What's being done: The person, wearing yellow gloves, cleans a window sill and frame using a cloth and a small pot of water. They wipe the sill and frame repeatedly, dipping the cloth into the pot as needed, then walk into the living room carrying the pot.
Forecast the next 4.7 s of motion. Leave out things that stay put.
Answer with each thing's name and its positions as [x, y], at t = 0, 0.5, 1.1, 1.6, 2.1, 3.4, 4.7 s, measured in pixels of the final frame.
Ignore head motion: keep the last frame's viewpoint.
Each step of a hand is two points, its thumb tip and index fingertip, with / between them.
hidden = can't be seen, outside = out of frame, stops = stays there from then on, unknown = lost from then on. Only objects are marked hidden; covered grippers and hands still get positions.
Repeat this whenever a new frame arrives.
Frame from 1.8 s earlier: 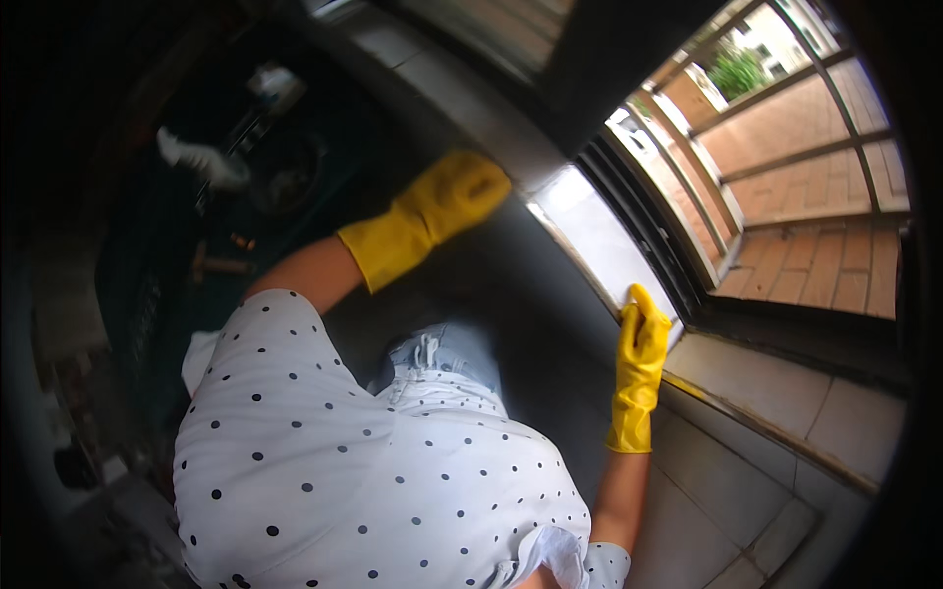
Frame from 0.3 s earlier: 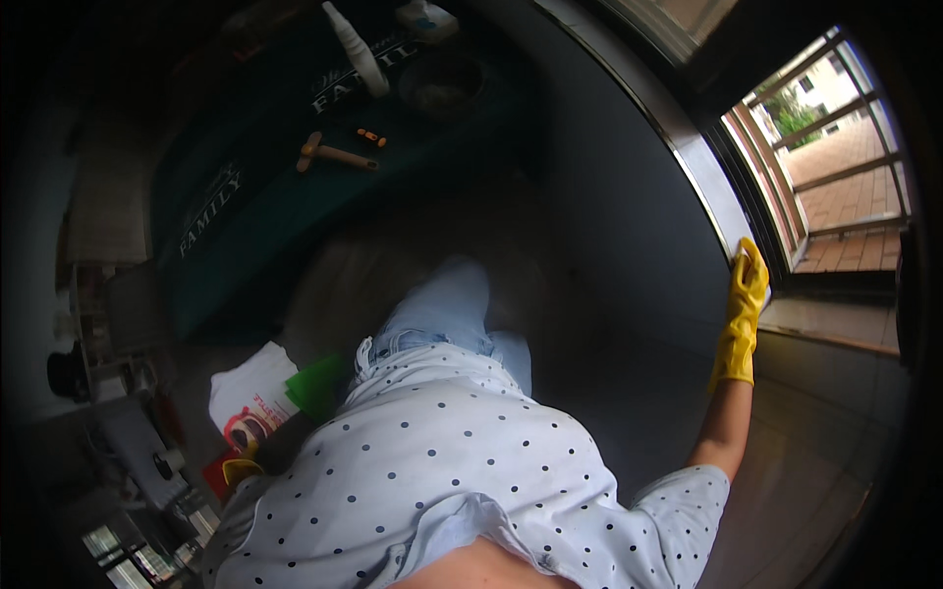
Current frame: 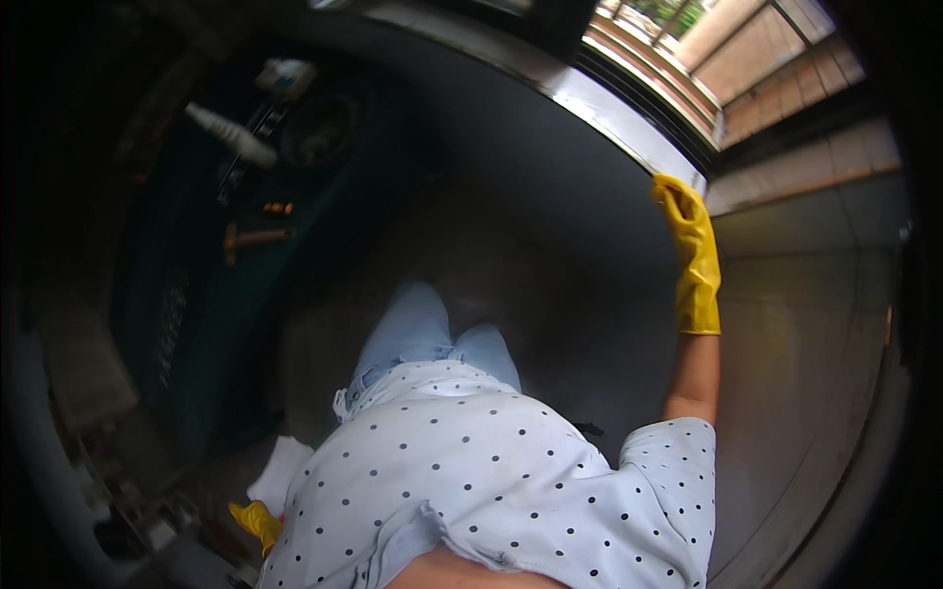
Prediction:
small grey-green cloth: hidden hidden hidden hidden hidden [314, 122] [312, 141]
right hand: [663, 190]/[662, 180] [691, 289]/[695, 266] [701, 502]/[731, 475] [703, 513]/[729, 488] [708, 511]/[735, 488] [705, 354]/[710, 329] [610, 133]/[596, 128]

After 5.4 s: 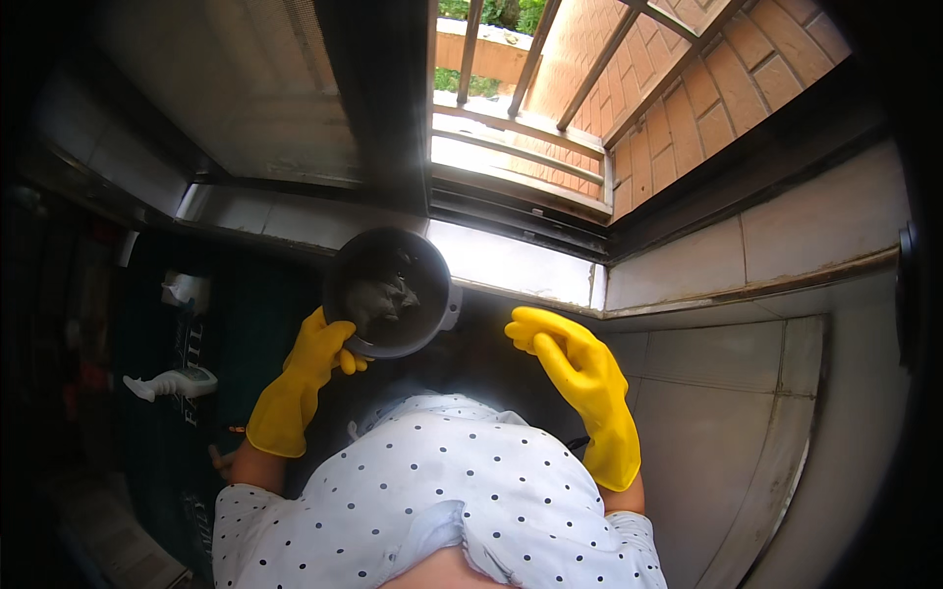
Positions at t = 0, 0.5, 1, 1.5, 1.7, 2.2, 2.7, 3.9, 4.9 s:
small dark round pot: [386, 292] [515, 247] [532, 156] stops
small grey-green cloth: [386, 299] [511, 262] [528, 160] [528, 161] [526, 153] [539, 140] [526, 153] [537, 151] [544, 144]
left hand: [348, 321]/[357, 315] [466, 271]/[470, 269] [385, 241]/[388, 222] [376, 243]/[381, 230] [389, 242]/[394, 231] [385, 256]/[387, 240] [381, 261]/[383, 247] [361, 266]/[365, 251] [375, 255]/[376, 237]
right hand: [535, 341]/[525, 315] [559, 262]/[561, 251] [564, 175]/[560, 177] [565, 171]/[562, 175] [575, 155]/[586, 148] [554, 129]/[557, 128] [535, 159]/[533, 148] [552, 152]/[547, 140] [564, 133]/[544, 122]

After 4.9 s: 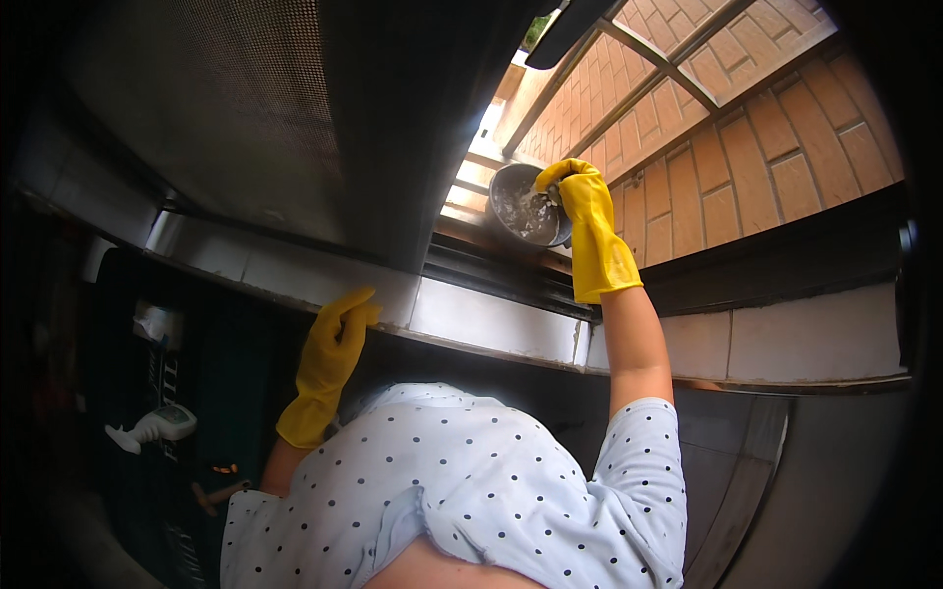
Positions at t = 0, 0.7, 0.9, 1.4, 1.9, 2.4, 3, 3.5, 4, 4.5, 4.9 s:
small grey-green cloth: [541, 200] [541, 197] [469, 248] [455, 262] [457, 260] [444, 252] [437, 246] [582, 289] [502, 279] [504, 271] [460, 285]
left hand: [363, 316]/[364, 296] [372, 300]/[374, 281] [374, 302]/[375, 281] [537, 301]/[561, 300] [455, 321]/[462, 304] [344, 269]/[344, 256] [357, 275]/[345, 262] [350, 277]/[345, 262] [346, 278]/[341, 262] [354, 275]/[348, 262] [354, 273]/[351, 262]
right hand: [561, 188]/[542, 174] [536, 200]/[535, 182] [467, 264]/[461, 235] [508, 214]/[481, 190] [467, 270]/[468, 250] [445, 267]/[447, 259] [425, 268]/[426, 255] [569, 298]/[575, 297] [504, 284]/[506, 282] [504, 271]/[505, 260] [460, 293]/[454, 279]

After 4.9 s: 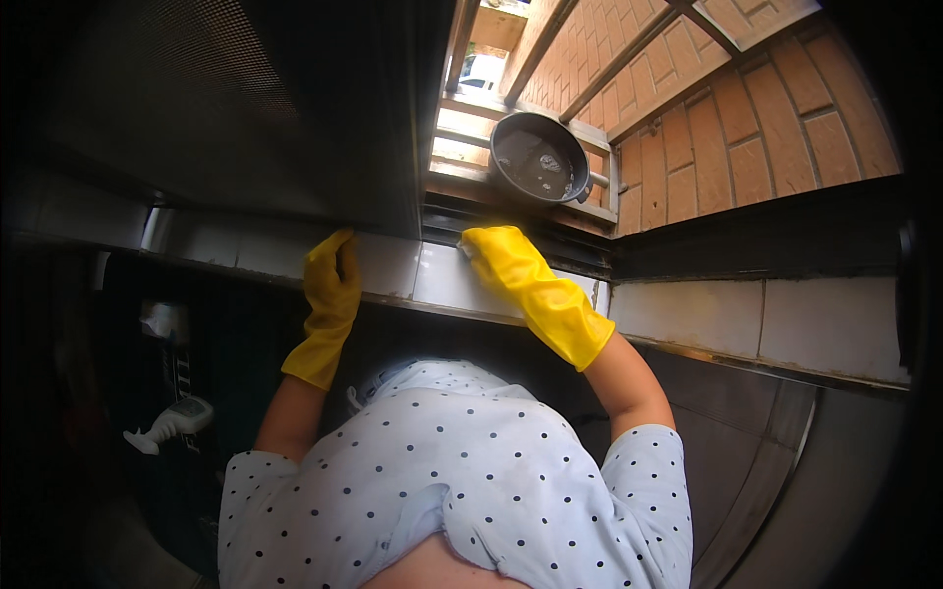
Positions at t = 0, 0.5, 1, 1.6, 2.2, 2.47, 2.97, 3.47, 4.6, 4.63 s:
small grey-green cloth: [467, 247] [438, 231] [491, 231] [580, 258] [522, 247] [494, 243] hidden hidden [592, 280] [592, 280]
left hand: [352, 244]/[348, 233] [354, 245]/[349, 234] [355, 241]/[350, 231] [353, 241]/[349, 231] [350, 246]/[344, 232] [348, 246]/[344, 231] [350, 247]/[343, 230] [346, 248]/[342, 230] [543, 276]/[568, 256] [549, 278]/[576, 257]
right hand: [469, 256]/[461, 241] [448, 245]/[438, 220] [492, 240]/[491, 234] [574, 253]/[580, 247] [581, 257]/[585, 254] [516, 242]/[514, 241] [560, 264]/[563, 260] [558, 262]/[557, 255] [629, 317]/[624, 305] [629, 326]/[624, 315]

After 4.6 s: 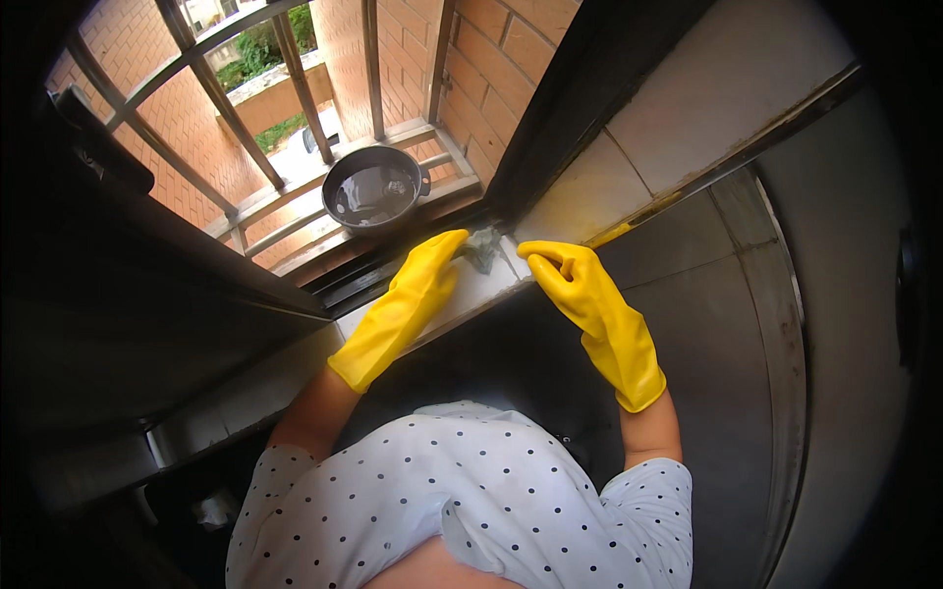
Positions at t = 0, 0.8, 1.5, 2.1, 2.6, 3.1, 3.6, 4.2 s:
small grey-green cloth: [482, 247] [531, 105] [635, 37] [600, 41] [551, 132] [530, 145] [489, 210] [485, 185]
left hand: [452, 271]/[459, 239] [542, 112]/[526, 90] [627, 46]/[645, 10] [612, 34]/[608, 10] [542, 134]/[554, 114] [530, 153]/[532, 139] [490, 217]/[484, 199] [488, 193]/[490, 172]
right hand: [533, 262]/[526, 254] [652, 327]/[642, 315] [654, 357]/[648, 344] [645, 355]/[639, 344] [652, 364]/[648, 353] [651, 377]/[645, 366] [641, 359]/[635, 350] [643, 358]/[637, 347]

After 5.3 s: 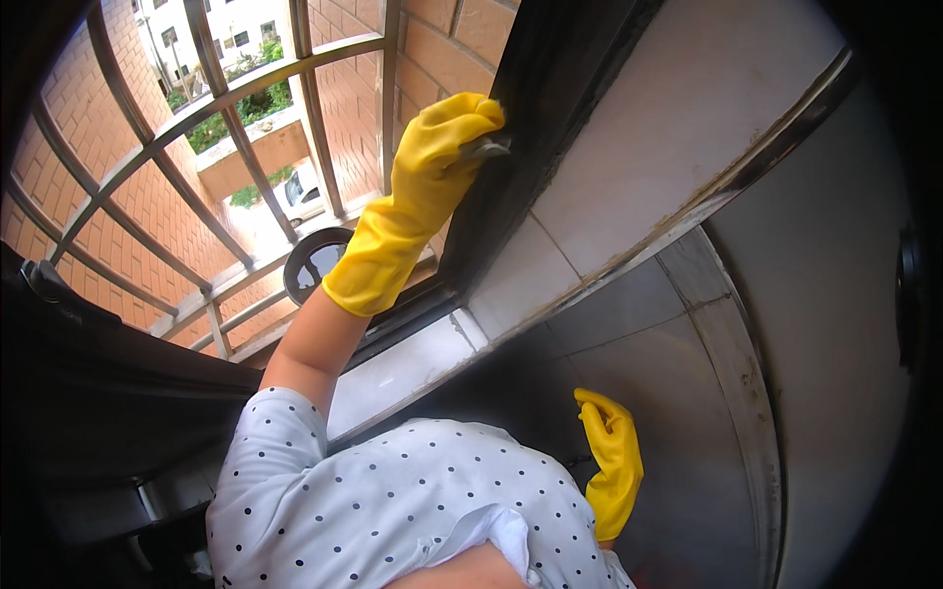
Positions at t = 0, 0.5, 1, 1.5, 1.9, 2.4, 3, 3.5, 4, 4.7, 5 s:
small grey-green cloth: [488, 147] outside [527, 29] hidden outside [499, 140] [432, 287] [436, 287] stops
left hand: [488, 155]/[494, 129] outside [515, 39]/[543, 11] unknown
right hand: [588, 410]/[587, 400] [585, 405]/[581, 396] [575, 415]/[577, 401] [578, 411]/[579, 396] [585, 416]/[587, 402] [586, 433]/[586, 421] [571, 428]/[568, 416] [562, 425]/[561, 412] [563, 433]/[561, 420] [556, 427]/[554, 414] [552, 426]/[550, 412]

